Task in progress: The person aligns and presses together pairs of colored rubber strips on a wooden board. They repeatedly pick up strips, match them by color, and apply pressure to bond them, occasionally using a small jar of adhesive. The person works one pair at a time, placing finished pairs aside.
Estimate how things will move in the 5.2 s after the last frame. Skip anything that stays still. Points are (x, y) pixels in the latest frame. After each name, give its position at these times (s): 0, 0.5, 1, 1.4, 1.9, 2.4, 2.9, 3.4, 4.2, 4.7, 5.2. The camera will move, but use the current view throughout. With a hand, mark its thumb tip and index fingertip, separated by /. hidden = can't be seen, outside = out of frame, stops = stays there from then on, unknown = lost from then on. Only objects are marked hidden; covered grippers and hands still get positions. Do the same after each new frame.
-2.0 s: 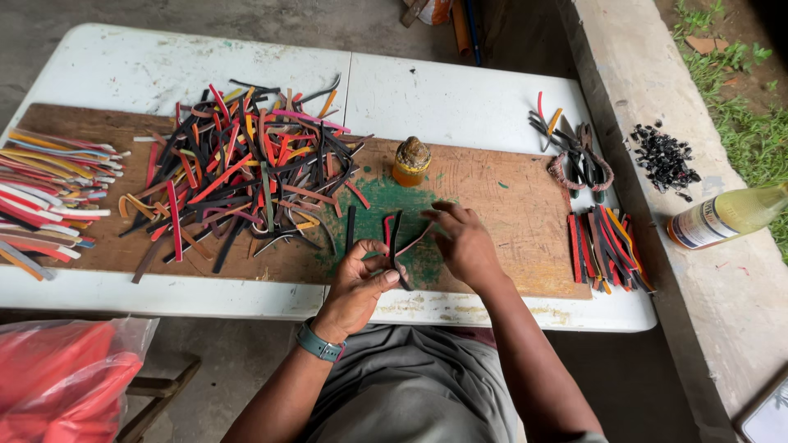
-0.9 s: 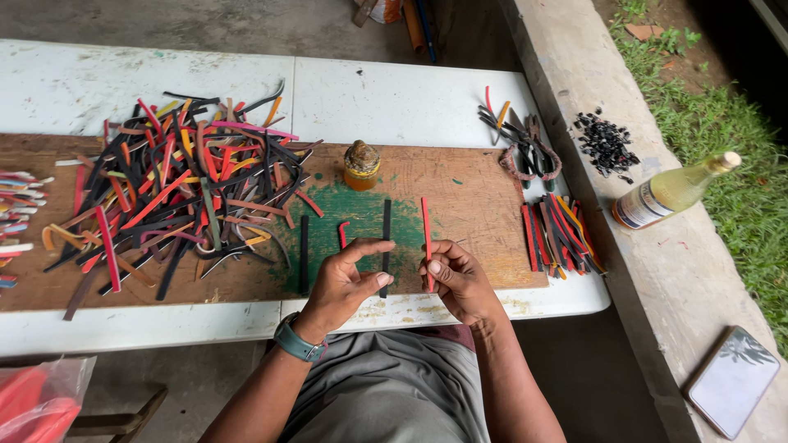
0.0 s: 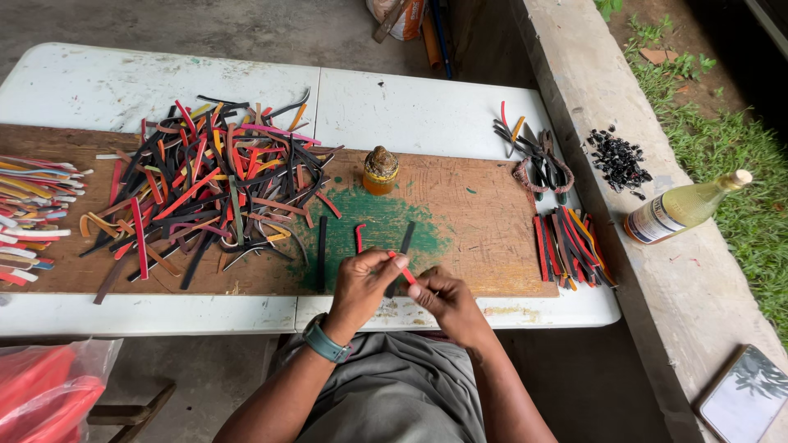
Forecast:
red rubber strip: (406, 272) (423, 255) (414, 256) (417, 252) (420, 249) (416, 249) (418, 254) (412, 259) (415, 264) (411, 274) (410, 279)
left hand: (404, 261)/(404, 266) (396, 285)/(408, 254) (396, 284)/(409, 237) (399, 296)/(409, 232) (402, 290)/(404, 227) (406, 292)/(410, 230) (406, 289)/(388, 219) (404, 278)/(395, 228) (404, 275)/(394, 240) stops
right hand: (410, 293)/(404, 289) (422, 290)/(412, 274) (415, 293)/(411, 265) (418, 292)/(411, 263) (421, 295)/(418, 263) (417, 296)/(416, 279) (419, 293)/(420, 288) (418, 282)/(416, 275) stops

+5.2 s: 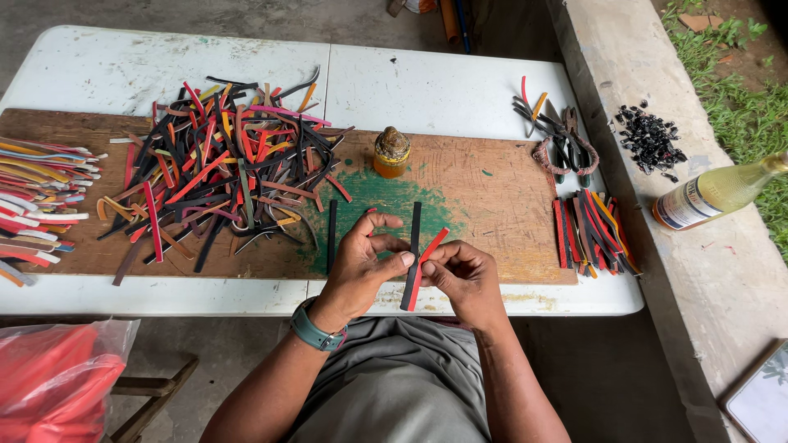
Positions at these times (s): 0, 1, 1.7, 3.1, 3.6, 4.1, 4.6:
black rubber strip: (414, 256) (415, 259) (416, 268) (409, 290) (411, 291) (411, 302) (410, 298)
red rubber strip: (421, 263) (421, 266) (423, 272) (415, 293) (417, 295) stops

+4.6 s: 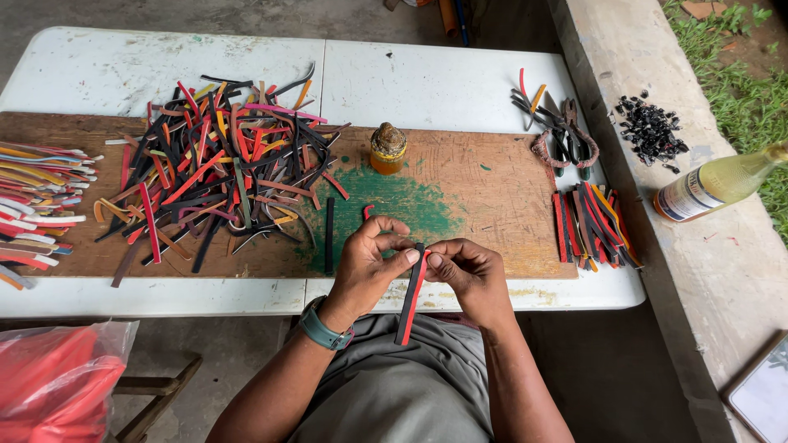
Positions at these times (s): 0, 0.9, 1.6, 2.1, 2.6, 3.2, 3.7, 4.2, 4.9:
black rubber strip: (409, 294) (434, 292) (446, 288) (598, 220) hidden hidden hidden hidden hidden
red rubber strip: (416, 297) (440, 293) (451, 289) (603, 220) hidden hidden hidden hidden hidden
black rubber strip: (329, 235) (329, 235) (329, 235) (329, 235) (333, 218) (356, 220) (406, 228) (410, 224) (426, 218)
crimson rubber strip: (367, 214) (367, 214) (367, 214) (367, 214) (338, 231) (417, 211) (429, 226) (426, 221) (436, 224)
left hand: (415, 254)/(406, 232) (438, 247)/(426, 227) (440, 265)/(435, 248) (341, 263)/(336, 251) (348, 237)/(338, 230) (361, 229)/(360, 221) (403, 256)/(411, 227) (406, 261)/(416, 223) (417, 270)/(431, 217)
right hand: (434, 258)/(429, 254) (445, 249)/(446, 248) (455, 259)/(450, 258) (608, 211)/(608, 208) (395, 218)/(372, 210) (451, 241)/(448, 237) (436, 262)/(432, 246) (423, 276)/(426, 240) (437, 284)/(441, 241)

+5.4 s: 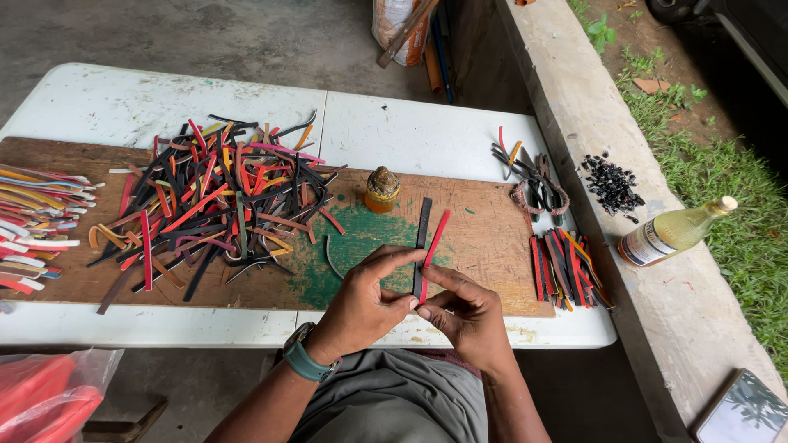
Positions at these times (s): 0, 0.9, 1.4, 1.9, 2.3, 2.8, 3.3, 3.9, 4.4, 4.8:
black rubber strip: (420, 250) (414, 250) (409, 259) (402, 269) (404, 267) (405, 270) (411, 270) (405, 283) (405, 287) (419, 287)
crimson rubber strip: (428, 256) (415, 262) (420, 260) (409, 272) (423, 273) (415, 272) (415, 273) (413, 286) (412, 288) (424, 289)
left hand: (411, 298)/(424, 250) (406, 292)/(419, 250) (405, 297)/(412, 258) (399, 293)/(405, 267) (399, 291)/(404, 267) (399, 293)/(403, 270) (403, 289)/(408, 263) (401, 283)/(395, 254) (401, 286)/(391, 257) (416, 276)/(414, 255)
right hand: (423, 314)/(427, 274) (417, 296)/(433, 260) (423, 285)/(439, 258) (419, 291)/(434, 262) (418, 293)/(434, 266) (415, 296)/(433, 268) (410, 293)/(426, 270) (415, 288)/(431, 267) (412, 291)/(418, 280) (415, 284)/(421, 279)

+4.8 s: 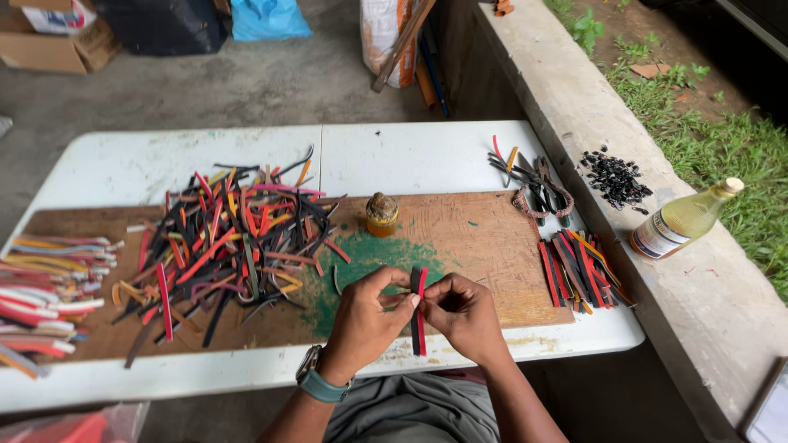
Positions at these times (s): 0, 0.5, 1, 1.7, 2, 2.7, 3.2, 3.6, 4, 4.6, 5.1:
black rubber strip: (415, 310) (418, 315) (415, 322) (410, 332) (411, 338) (410, 342) (408, 343) (407, 344) (407, 350) (408, 341) (569, 273)
crimson rubber strip: (422, 311) (425, 315) (422, 322) (418, 332) (417, 339) (417, 343) (414, 343) (412, 344) (413, 350) (414, 341) (574, 273)
left hand: (415, 298)/(411, 277) (414, 299)/(406, 276) (419, 293)/(415, 268) (404, 301)/(394, 272) (402, 303)/(395, 276) (402, 298)/(404, 301) (406, 303)/(404, 299) (406, 304)/(403, 304) (406, 308)/(404, 312) (409, 310)/(403, 298) (447, 349)/(449, 342)
right hand: (418, 305)/(424, 300) (429, 304)/(428, 293) (424, 310)/(428, 300) (421, 300)/(419, 302) (416, 304)/(418, 307) (419, 303)/(417, 298) (421, 304)/(417, 301) (414, 310)/(418, 310) (418, 309)/(417, 310) (416, 324)/(419, 319) (562, 258)/(566, 256)

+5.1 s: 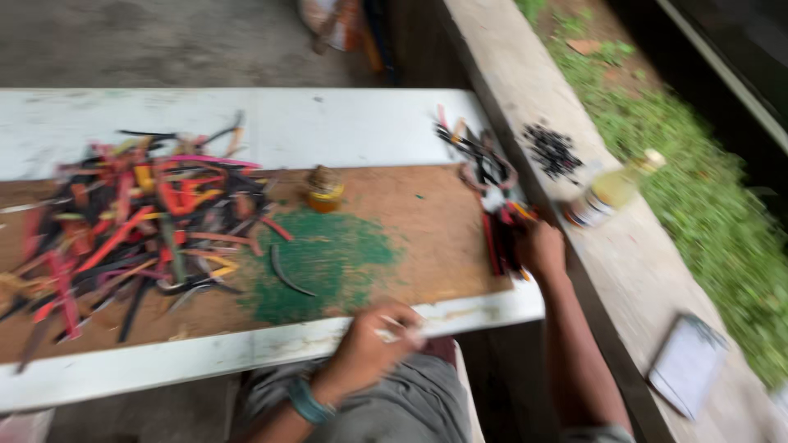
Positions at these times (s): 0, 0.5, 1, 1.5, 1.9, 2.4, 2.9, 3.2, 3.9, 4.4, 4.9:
gray-green curved rubber strip: (283, 277) (283, 277) (285, 276) (310, 243) (291, 256) (272, 269) stops
small glass jar of amber adhesive: (324, 196) (324, 196) (324, 196) (324, 196) (331, 183) (423, 303) (427, 241) (420, 246) (421, 243) (457, 243) (458, 239)
glue-crusted jar lid: (323, 178) (323, 178) (323, 178) (323, 178) (327, 170) (457, 289) (461, 225) (463, 230) (457, 218) stops
thin black rubber strip: hidden hidden hidden hidden hidden hidden hidden hidden hidden (253, 212) (235, 276)
left hand: (404, 320)/(406, 313) (417, 370)/(420, 362) (284, 273)/(299, 268) (307, 242)/(313, 239) (305, 245)/(292, 224) (425, 340)/(437, 305) (441, 262)/(416, 225) (427, 282)/(399, 228) (223, 210)/(224, 211) (262, 221)/(248, 214) (229, 238)/(225, 234)
right hand: (515, 226)/(518, 223) (484, 234)/(483, 224) (363, 313)/(361, 297) (329, 297)/(343, 252) (314, 189)/(335, 140) (442, 305)/(440, 273) (451, 238)/(467, 199) (464, 244)/(480, 200) (416, 260)/(445, 208) (457, 261)/(482, 210) (460, 258)/(467, 232)

